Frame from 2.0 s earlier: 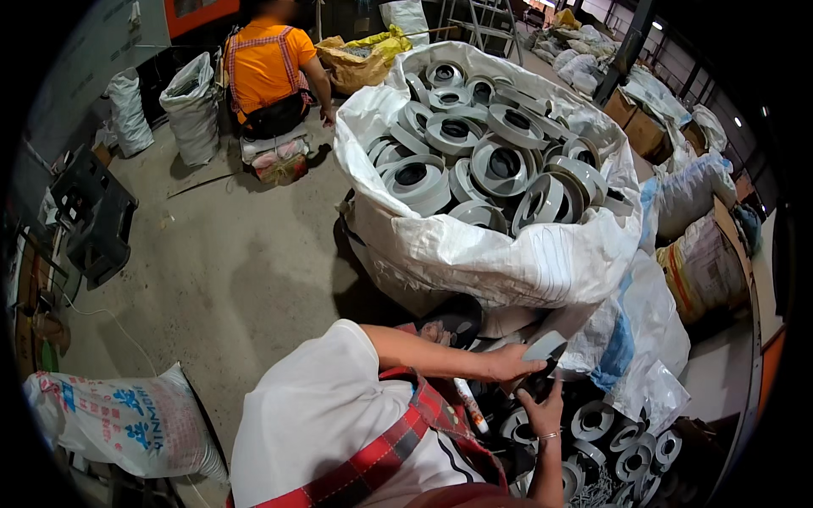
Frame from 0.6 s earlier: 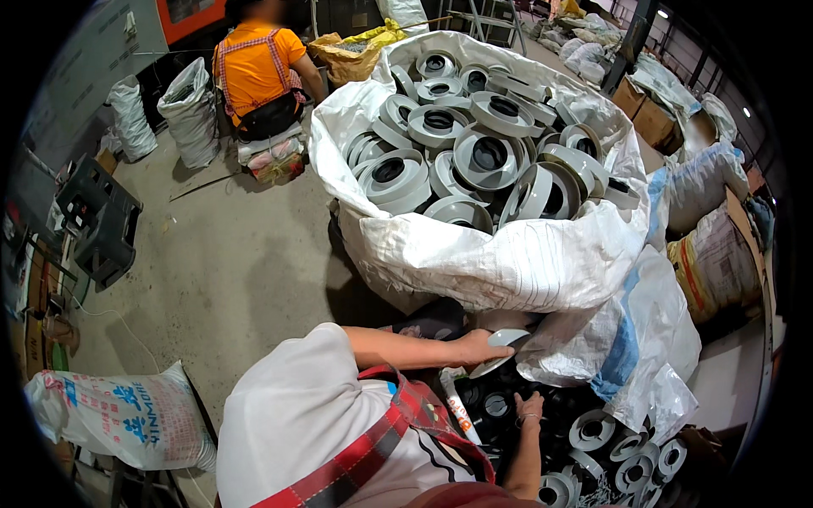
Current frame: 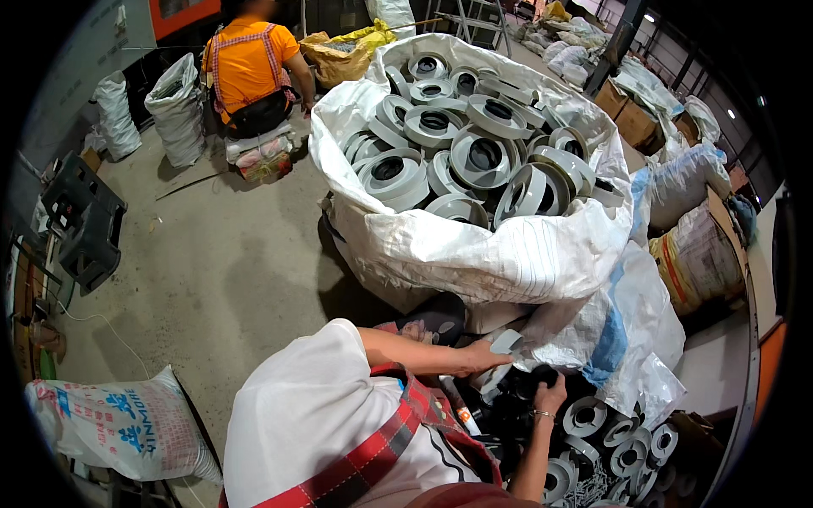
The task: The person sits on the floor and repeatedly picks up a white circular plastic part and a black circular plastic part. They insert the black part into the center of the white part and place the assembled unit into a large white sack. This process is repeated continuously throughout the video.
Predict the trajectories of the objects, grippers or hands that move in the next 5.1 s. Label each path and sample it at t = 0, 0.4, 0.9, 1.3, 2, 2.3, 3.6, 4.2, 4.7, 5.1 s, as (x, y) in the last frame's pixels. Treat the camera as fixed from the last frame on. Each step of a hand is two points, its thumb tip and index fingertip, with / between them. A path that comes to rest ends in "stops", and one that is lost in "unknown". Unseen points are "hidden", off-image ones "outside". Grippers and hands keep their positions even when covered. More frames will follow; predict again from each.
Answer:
grey plastic ring: (500, 357) (515, 357) (492, 384) (493, 373) (521, 359) (524, 355) hidden hidden hidden hidden
black plastic cap: (544, 377) (521, 373) (499, 391) (500, 384) (527, 371) (526, 369) hidden hidden hidden hidden
grey plastic ring: hidden hidden hidden hidden hidden hidden (590, 411) (517, 350) (514, 365) (518, 358)
black plastic cap: hidden hidden hidden hidden hidden hidden hidden (571, 388) (535, 381) (525, 373)
left hand: (514, 359)/(509, 360) (517, 367)/(515, 364) (515, 363)/(507, 374) (514, 357)/(510, 365) (519, 378)/(511, 375) (515, 382)/(511, 378) (506, 398)/(528, 389) (524, 369)/(516, 357) (523, 359)/(522, 363) (517, 365)/(510, 367)
right hand: (542, 385)/(553, 372) (502, 379)/(534, 361) (496, 409)/(510, 373) (487, 400)/(514, 368) (522, 386)/(505, 397) (506, 395)/(507, 389) (558, 417)/(575, 413) (559, 390)/(576, 386) (538, 382)/(544, 380) (507, 381)/(541, 360)

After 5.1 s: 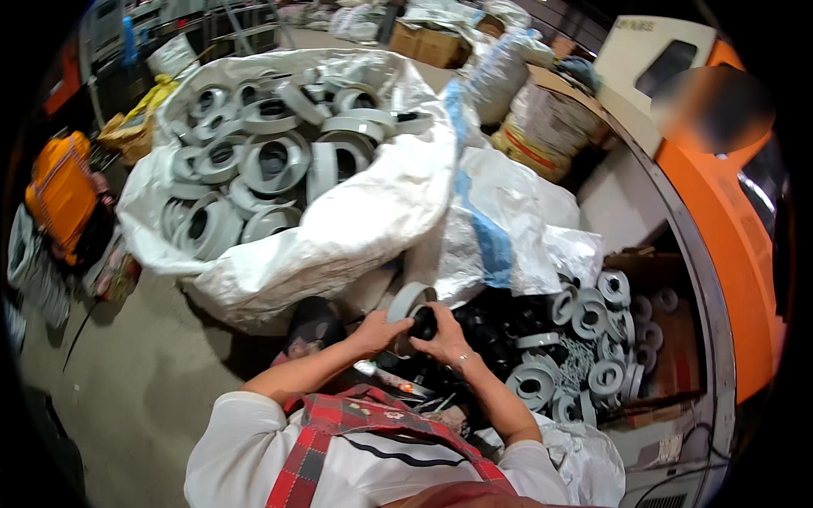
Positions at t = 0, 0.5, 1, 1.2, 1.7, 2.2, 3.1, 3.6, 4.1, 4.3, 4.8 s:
grey plastic ring: (409, 314) (409, 314) hidden hidden hidden hidden (300, 104) stops
grey plastic ring: (539, 340) (539, 340) (539, 340) (539, 340) (551, 341) (535, 329) (464, 305) (417, 329) (422, 335) (410, 364) (400, 381)
black plastic cap: hidden hidden hidden hidden hidden hidden hidden hidden (471, 339) (453, 359) hidden
left hand: (410, 322)/(406, 326) (410, 332)/(410, 330) (404, 106)/(343, 30) (420, 260)/(424, 218) (392, 351)/(390, 338) (403, 349)/(399, 336) (423, 342)/(422, 346) (425, 325)/(421, 342) (428, 358)/(411, 342) (411, 367)/(402, 380) (377, 340)/(399, 354)
right hand: (412, 340)/(430, 303) (419, 341)/(411, 357) (453, 336)/(473, 323) (446, 375)/(460, 357) (537, 328)/(535, 336) (513, 329)/(509, 332) (449, 331)/(459, 320) (432, 339)/(433, 330) (463, 333)/(463, 331) (456, 353)/(451, 352) (442, 366)/(428, 366)

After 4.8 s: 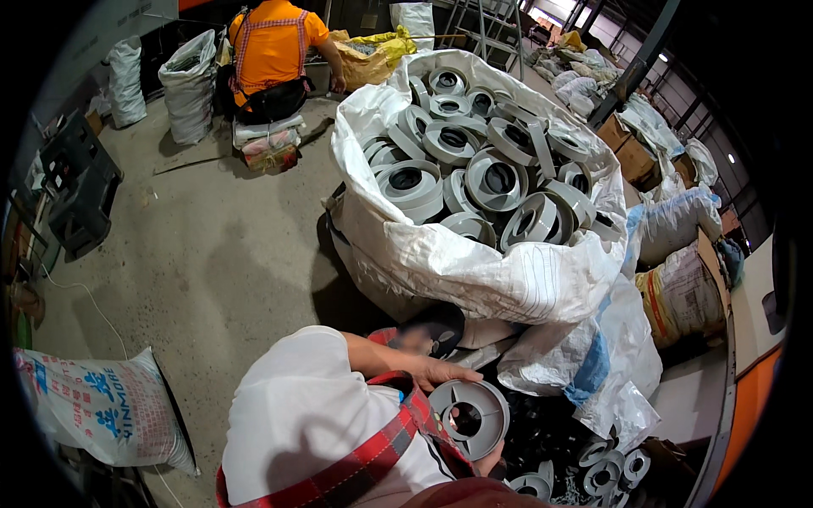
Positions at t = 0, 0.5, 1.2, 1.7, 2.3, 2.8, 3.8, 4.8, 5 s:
grey plastic ring: (466, 418) (484, 422) (491, 405) (543, 384) hidden hidden hidden hidden hidden
black plastic cap: hidden hidden (479, 417) (504, 406) hidden hidden hidden hidden hidden
grey plastic ring: hidden hidden hidden (559, 469) (556, 477) (532, 429) (494, 389) (660, 305) (671, 318)
black plastic cap: hidden hidden hidden hidden hidden hidden (497, 400) (621, 289) (651, 249)
left hand: (480, 376)/(483, 397) (466, 421)/(483, 398) (478, 398)/(478, 400) (490, 407)/(502, 388) (622, 274)/(643, 248) (501, 384)/(500, 381) (494, 393)/(491, 395) (587, 281)/(608, 245) (603, 269)/(622, 255)
right hand: (497, 430)/(484, 422) (481, 429)/(472, 422) (466, 428)/(489, 401) (495, 410)/(501, 408) (538, 454)/(554, 463) (554, 436)/(545, 425) (487, 410)/(512, 387) (511, 421)/(519, 420) (535, 457)/(554, 459)

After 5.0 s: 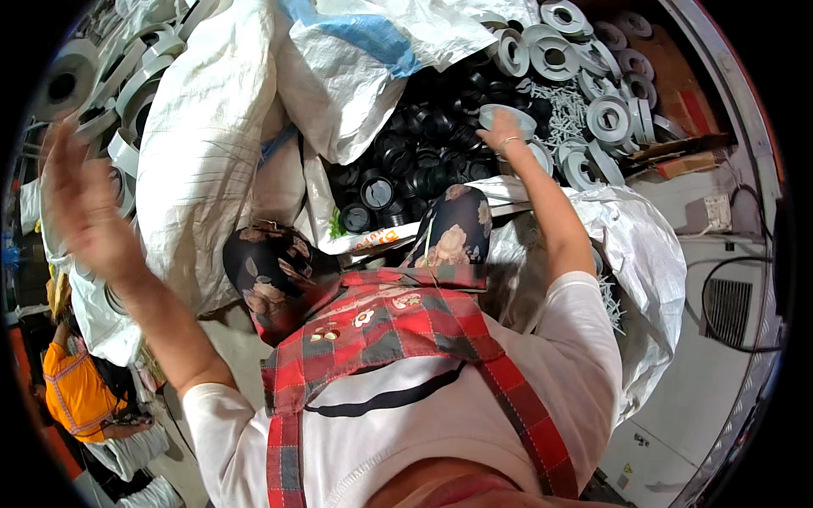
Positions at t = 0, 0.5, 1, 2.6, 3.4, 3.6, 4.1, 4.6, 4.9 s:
grey plastic ring: (507, 122) (363, 183) (317, 196) hidden hidden hidden hidden hidden hidden
grey plastic ring: (533, 159) (533, 159) (533, 159) (533, 159) (339, 193) (323, 198) (347, 182) (357, 197) (356, 192)
black plastic cap: hidden hidden hidden hidden hidden (393, 148) (343, 185) (346, 221) (346, 214)
left hand: (88, 174)/(71, 141) (344, 172)/(350, 168) (320, 186)/(322, 185) unknown
right hand: (474, 132)/(488, 107) (395, 198)/(382, 166) (401, 143)/(409, 124) (460, 145)/(478, 137) (376, 180)/(370, 160) (393, 169)/(387, 151) (342, 207)/(338, 157) (369, 231)/(324, 212) (359, 233)/(322, 199)

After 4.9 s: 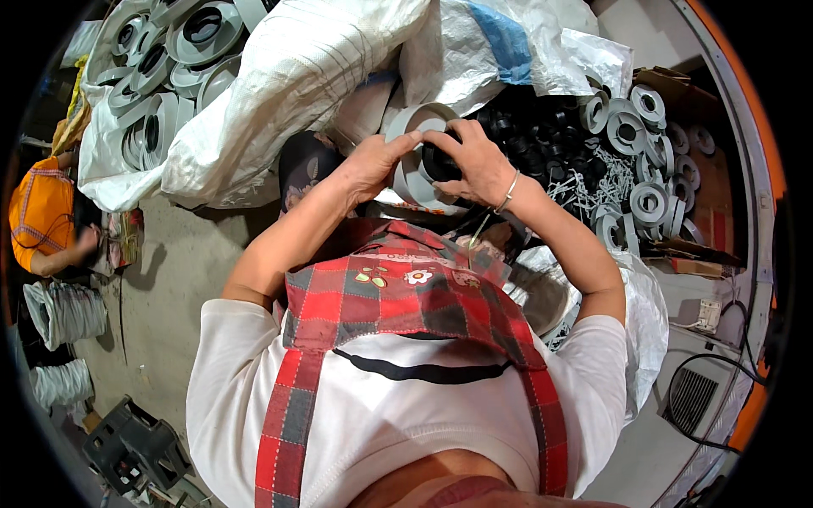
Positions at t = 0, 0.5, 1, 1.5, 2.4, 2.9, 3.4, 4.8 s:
grey plastic ring: (427, 156) (419, 119) outside hidden hidden hidden hidden hidden
black plastic cap: (442, 159) (439, 126) hidden hidden hidden hidden hidden hidden
grey plastic ring: hidden hidden hidden (621, 226) (447, 135) stops
grey plastic ring: (648, 203) (648, 203) (648, 203) (648, 203) (632, 190) (538, 120) (485, 127) (485, 127)
grey plastic ring: hidden hidden hidden hidden (659, 199) (572, 170) (518, 167) (518, 167)
grey plastic ring: hidden hidden hidden hidden hidden (527, 170) (495, 152) (495, 152)
white sack with blue stripe: (495, 44) (495, 44) (495, 44) (495, 44) (495, 44) (495, 44) (495, 44) (471, 28)
left hand: (417, 130)/(427, 142) (434, 148)/(434, 140) outside (359, 65)/(361, 42) (394, 129)/(399, 121) (401, 130)/(404, 122) (387, 135)/(387, 130) (416, 142)/(413, 133)
right hand: (441, 182)/(431, 135) (440, 156)/(447, 133) (461, 154)/(463, 139) (617, 221)/(634, 223) (641, 199)/(657, 208) (590, 163)/(582, 148) (625, 141)/(652, 161) (497, 9)/(499, 10)

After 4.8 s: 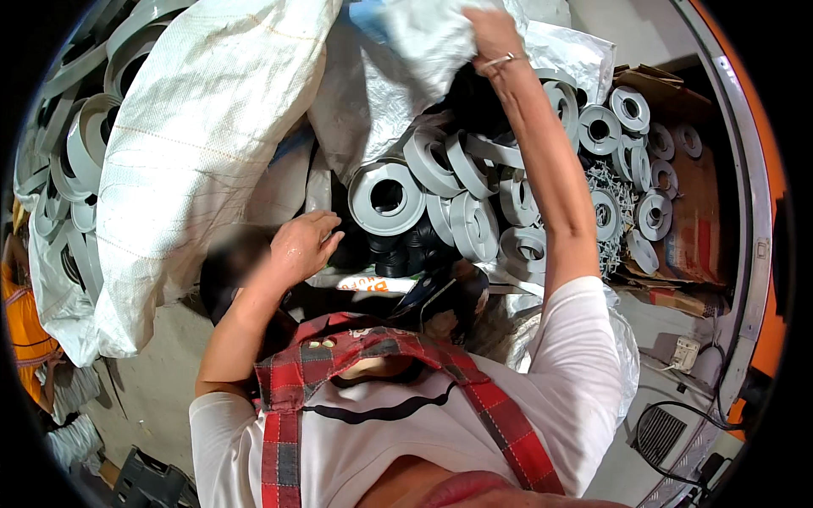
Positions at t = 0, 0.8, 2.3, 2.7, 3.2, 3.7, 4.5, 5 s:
white sack with blue stripe: (406, 63) (360, 31) outside (239, 33) (375, 1) (337, 113) stops
grey plastic ring: hidden hidden hidden hidden hidden hidden (485, 141) (351, 249)
left hand: (341, 237)/(338, 222) (299, 282)/(296, 241) unknown
right hand: (449, 23)/(452, 22) (431, 120)/(445, 97) (321, 45)/(344, 39) (334, 88)/(362, 111) (341, 16)/(360, 23) (417, 136)/(430, 132) (469, 151)/(495, 132) (369, 283)/(358, 245)

